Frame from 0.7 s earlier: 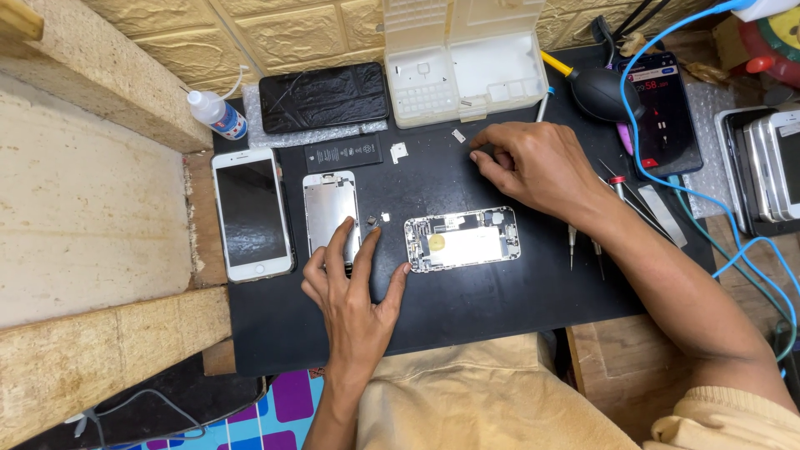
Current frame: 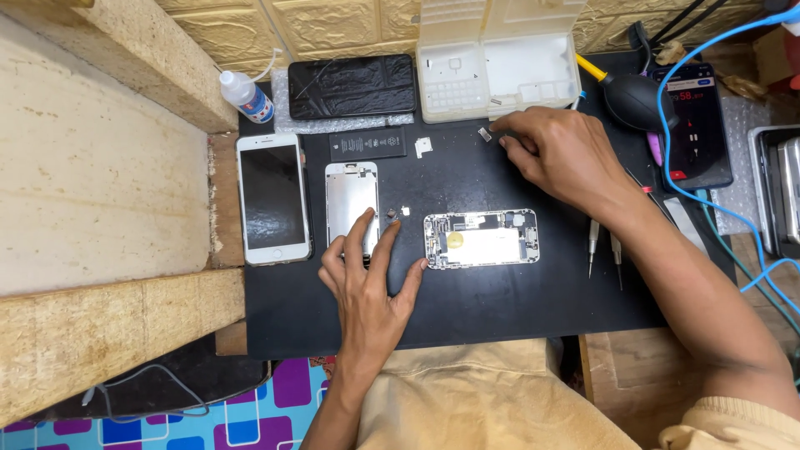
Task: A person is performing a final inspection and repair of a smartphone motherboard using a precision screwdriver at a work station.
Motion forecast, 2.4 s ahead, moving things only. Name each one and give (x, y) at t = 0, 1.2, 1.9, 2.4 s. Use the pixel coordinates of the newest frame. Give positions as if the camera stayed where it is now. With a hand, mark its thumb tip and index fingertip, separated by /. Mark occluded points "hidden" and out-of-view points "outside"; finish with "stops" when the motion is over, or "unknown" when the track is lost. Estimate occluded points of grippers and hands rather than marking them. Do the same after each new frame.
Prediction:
left hand: (428, 257)/(401, 222) (423, 258)/(398, 223) (435, 268)/(409, 227) (436, 270)/(424, 234)
right hand: (511, 146)/(499, 131) (444, 148)/(435, 136) (457, 163)/(450, 148) (492, 270)/(475, 199)

